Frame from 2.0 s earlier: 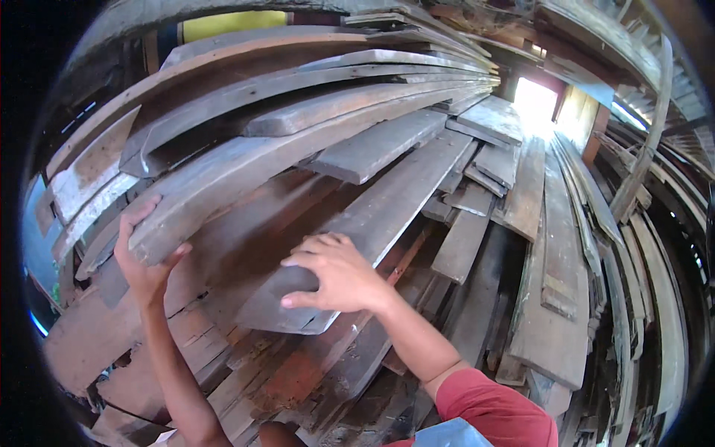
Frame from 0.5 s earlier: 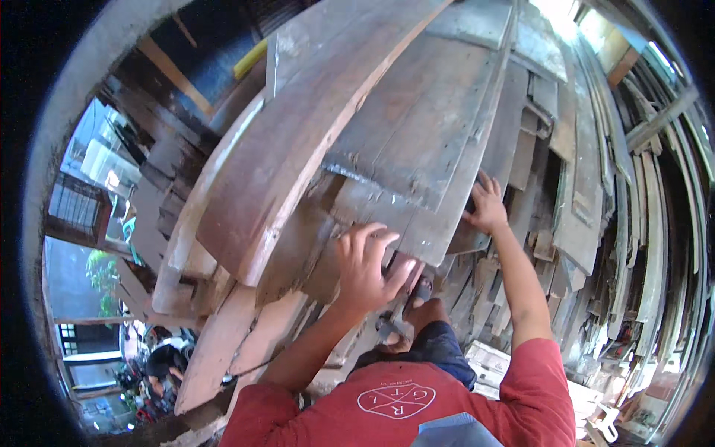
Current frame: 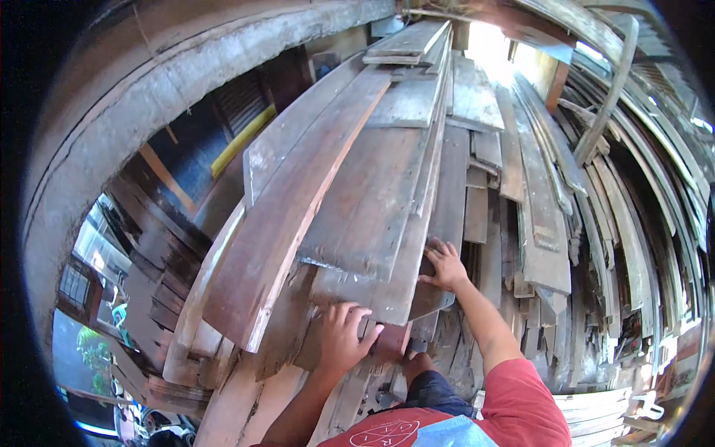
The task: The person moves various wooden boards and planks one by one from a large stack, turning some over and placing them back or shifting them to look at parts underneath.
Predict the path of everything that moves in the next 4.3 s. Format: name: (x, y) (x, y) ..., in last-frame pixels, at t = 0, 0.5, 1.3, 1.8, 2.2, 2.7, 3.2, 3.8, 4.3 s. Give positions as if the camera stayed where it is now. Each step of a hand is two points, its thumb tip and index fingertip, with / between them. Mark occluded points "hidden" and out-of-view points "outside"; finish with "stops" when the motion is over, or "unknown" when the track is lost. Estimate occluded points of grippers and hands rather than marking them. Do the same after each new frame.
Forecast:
weathered grey-brown board: (409, 40) (409, 40) (409, 40) (409, 40) (409, 36) (428, 38) (452, 43) (463, 81) (456, 97)
left hand: (380, 327)/(366, 310) (383, 316)/(373, 303) (403, 263)/(392, 213) (397, 254)/(392, 220) (395, 251)/(389, 223) (395, 258)/(388, 224) (400, 263)/(388, 224) (395, 256)/(382, 223) (390, 253)/(376, 221)
right hand: (417, 280)/(424, 247) (416, 280)/(423, 245) (426, 269)/(428, 252) (423, 124)/(432, 109) (391, 65)/(401, 50) (437, 58)/(450, 43) (480, 58)/(475, 62) (498, 121)/(492, 132) (484, 144)/(498, 136)

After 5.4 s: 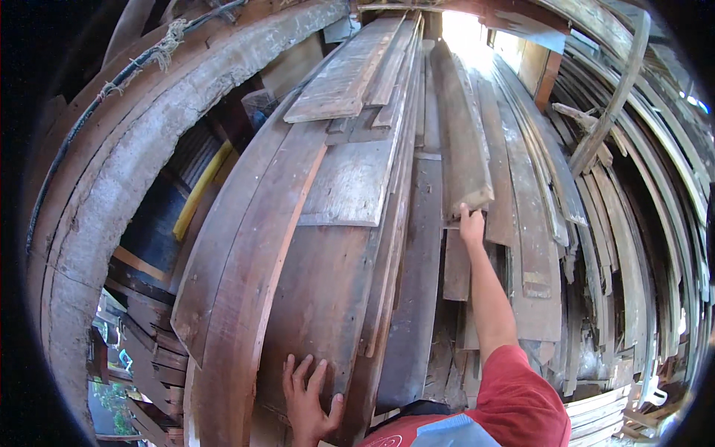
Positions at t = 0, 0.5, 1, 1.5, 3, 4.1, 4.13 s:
weathered grey-brown board: (463, 129) (430, 133) (430, 133) (430, 133) (430, 133) hidden hidden
board with one pale and one reddish face: (344, 74) (344, 74) (310, 81) (353, 86) (382, 169) (436, 183) (420, 174)
left hand: (336, 399)/(322, 367) (336, 403)/(315, 372) (339, 401)/(315, 370) (336, 396)/(311, 364) (327, 397)/(299, 364) stops
right hand: (459, 206)/(466, 205) (400, 191)/(410, 184) (315, 124)/(319, 125) (404, 126)/(399, 123) (379, 258)/(396, 223) (475, 263)/(488, 248) (487, 269)/(501, 256)

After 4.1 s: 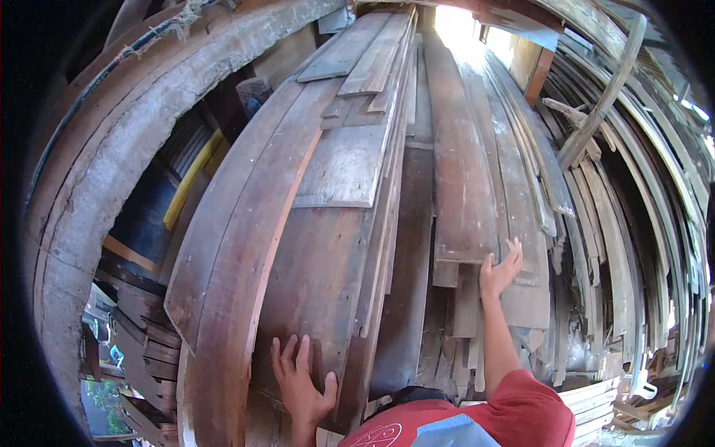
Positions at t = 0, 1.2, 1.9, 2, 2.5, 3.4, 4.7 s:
bunch of narrow wooden planks: (374, 67) (371, 64) (493, 136) (483, 151) (509, 165) (501, 160) (524, 187)
left hand: (331, 377)/(306, 340) (332, 374)/(307, 339) (331, 380)/(304, 345) (329, 379)/(300, 344) (325, 375)/(299, 339) (325, 379)/(301, 343) (340, 384)/(321, 352)
right hand: (491, 254)/(505, 242) (374, 102)/(370, 114) (552, 233)/(543, 242) (543, 269)/(544, 273) (510, 269)/(526, 253) (514, 256)/(523, 248) (347, 66)/(344, 76)

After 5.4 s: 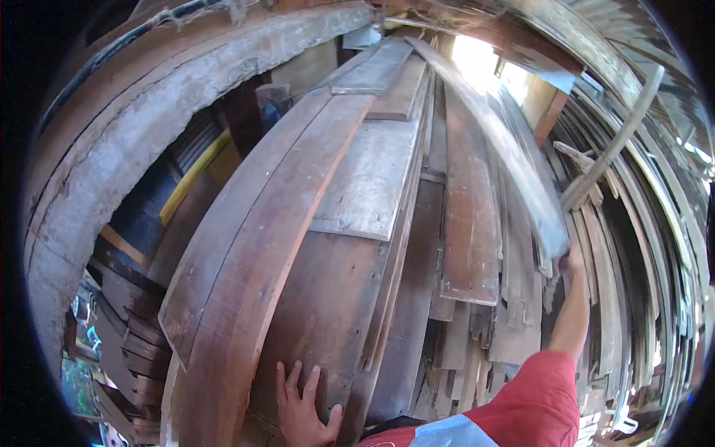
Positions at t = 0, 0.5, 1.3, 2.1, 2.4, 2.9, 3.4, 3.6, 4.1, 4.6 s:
blue-grey board: (508, 151) (517, 234) (495, 255) (483, 168) (483, 168) (483, 168) (483, 168) (483, 168) (483, 168) hidden
grey weathered board: (374, 69) (374, 69) (374, 69) (374, 69) (374, 69) (365, 75) (389, 70) (409, 82) (496, 142) (492, 189)
left hand: (340, 414)/(317, 372) (337, 407)/(313, 367) (333, 408)/(308, 370) (340, 411)/(312, 377) (346, 403)/(335, 373) (345, 395)/(333, 372) (345, 384)/(331, 365) (348, 393)/(335, 371) (357, 398)/(333, 369) (341, 401)/(323, 373)
right hand: (566, 242)/(560, 254) (518, 339)/(527, 341) (482, 355)/(476, 354) (466, 204)/(472, 212) (380, 127)/(390, 129) (368, 90)/(369, 107) (405, 89)/(404, 94) (437, 107)/(438, 117) (549, 216)/(544, 223) (511, 283)/(516, 280)

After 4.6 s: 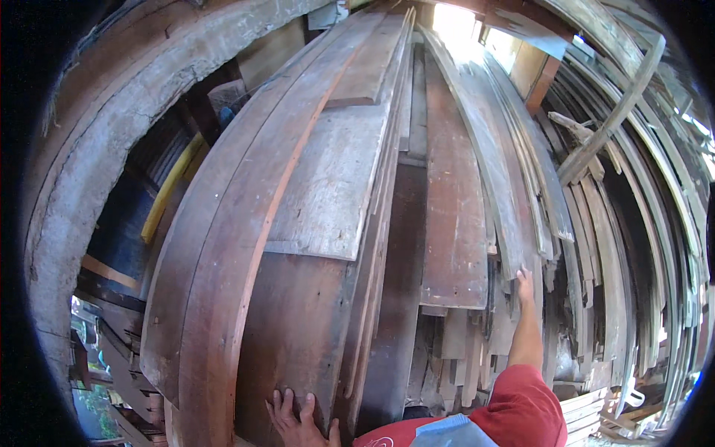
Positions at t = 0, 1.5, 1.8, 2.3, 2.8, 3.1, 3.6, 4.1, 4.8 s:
long reddish-brown plank: (235, 229) (235, 229) (235, 229) (225, 327) (211, 351) (235, 397) outside outside outside
left hand: (332, 419)/(308, 397) (338, 420)/(314, 398) (340, 421)/(315, 393) (343, 405)/(321, 379) (337, 400)/(321, 361) (337, 391)/(320, 359) (333, 380)/(316, 350) (339, 377)/(331, 344) (329, 368)/(325, 338)
right hand: (517, 270)/(523, 264) (494, 226)/(505, 215) (307, 198)/(315, 191) (227, 436)/(231, 422) (212, 429)/(212, 418) outside/(247, 443) outside/(466, 443) (533, 431)/(530, 406) outside

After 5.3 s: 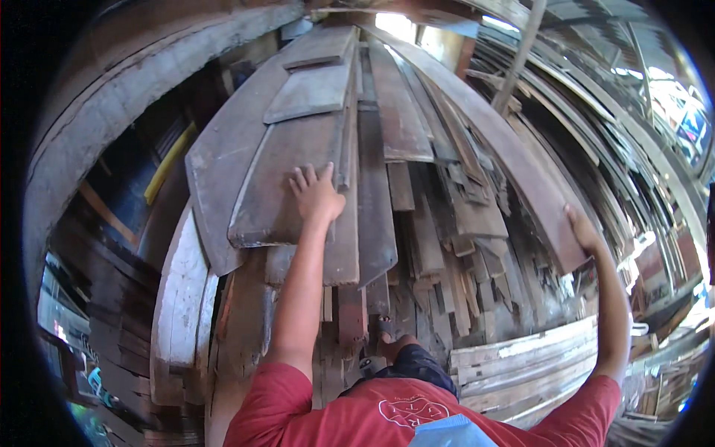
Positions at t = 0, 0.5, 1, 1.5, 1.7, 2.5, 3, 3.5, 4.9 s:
long reddish-brown plank: (497, 134) (405, 170) (413, 172) (416, 182) (427, 181) (465, 199) (446, 207) (487, 184) (472, 155)
left hand: (333, 194)/(327, 163) (322, 199)/(312, 165) (327, 196)/(315, 165) (321, 196)/(308, 164) (321, 197)/(310, 164) (319, 198)/(308, 164) (321, 199)/(310, 165) (317, 205)/(310, 169) (324, 204)/(323, 164)
right hand: (568, 207)/(566, 206) (451, 281)/(457, 280) (417, 328)/(423, 296) (424, 326)/(423, 300) (432, 327)/(434, 304) (501, 327)/(509, 328) (462, 325)/(464, 332) (538, 291)/(531, 295) (526, 253)/(524, 264)

